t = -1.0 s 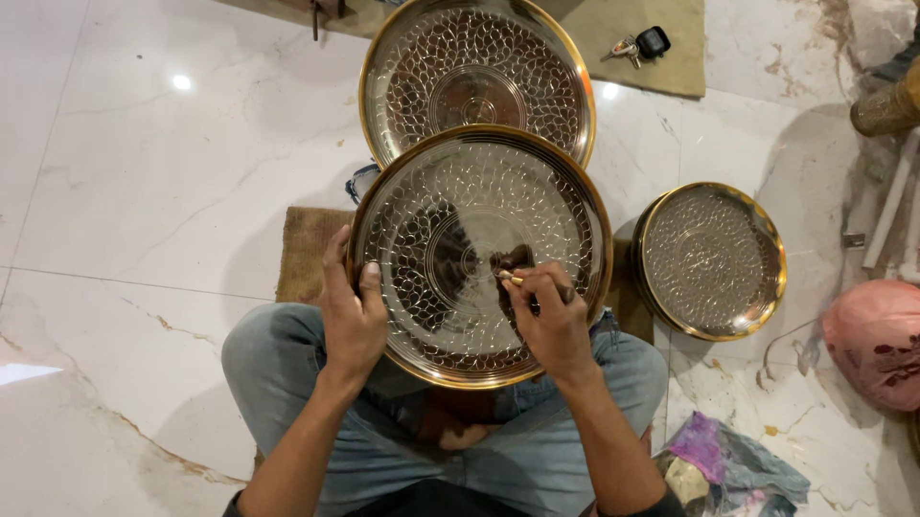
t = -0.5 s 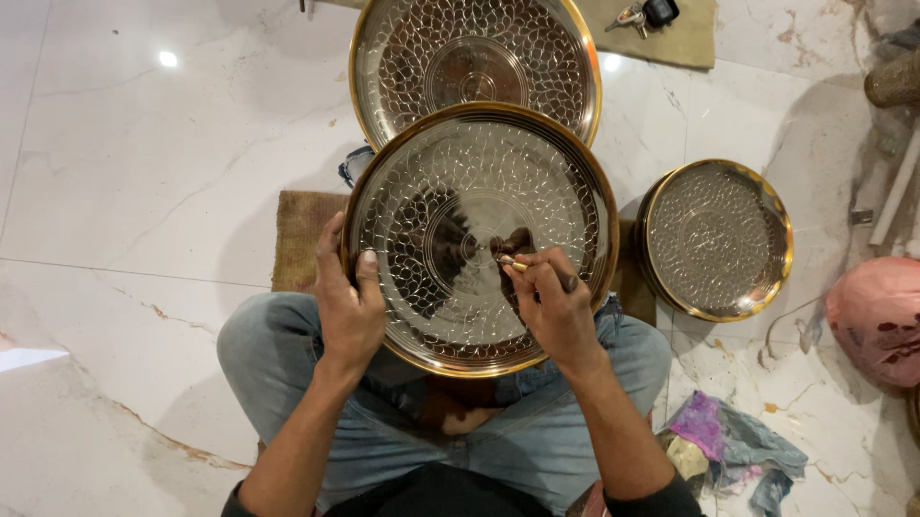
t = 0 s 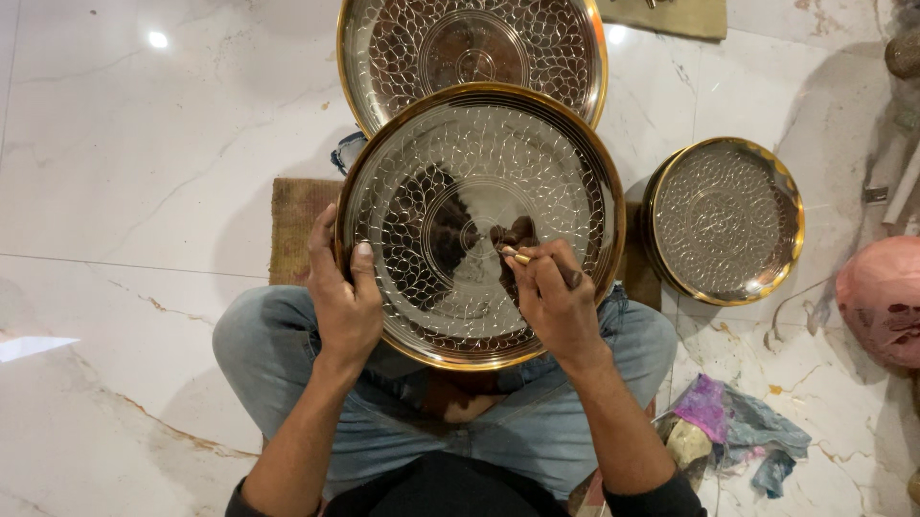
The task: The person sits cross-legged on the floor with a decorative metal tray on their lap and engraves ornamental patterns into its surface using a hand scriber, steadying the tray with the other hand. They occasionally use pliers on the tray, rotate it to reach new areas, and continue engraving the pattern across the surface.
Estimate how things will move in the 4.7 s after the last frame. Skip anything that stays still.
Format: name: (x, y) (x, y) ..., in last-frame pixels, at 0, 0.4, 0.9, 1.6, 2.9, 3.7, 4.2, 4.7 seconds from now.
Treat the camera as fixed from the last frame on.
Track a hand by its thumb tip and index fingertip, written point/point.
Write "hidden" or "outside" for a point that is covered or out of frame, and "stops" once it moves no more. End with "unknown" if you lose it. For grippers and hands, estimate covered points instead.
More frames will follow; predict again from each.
hand scriber with yellow grip: (539, 266) (541, 272) (537, 280) (534, 294) (587, 317) (596, 324) (528, 304) (522, 305)
left hand: (361, 246)/(332, 207) (362, 245)/(332, 205) (360, 246)/(332, 205) (360, 247)/(332, 208) (330, 233)/(336, 245) (346, 236)/(336, 196) (347, 228)/(346, 198) (348, 233)/(347, 208)
right hand: (511, 260)/(532, 273) (509, 262)/(531, 277) (510, 267)/(528, 287) (508, 281)/(523, 305) (558, 304)/(585, 325) (564, 310)/(587, 334) (500, 301)/(518, 309) (493, 300)/(512, 310)

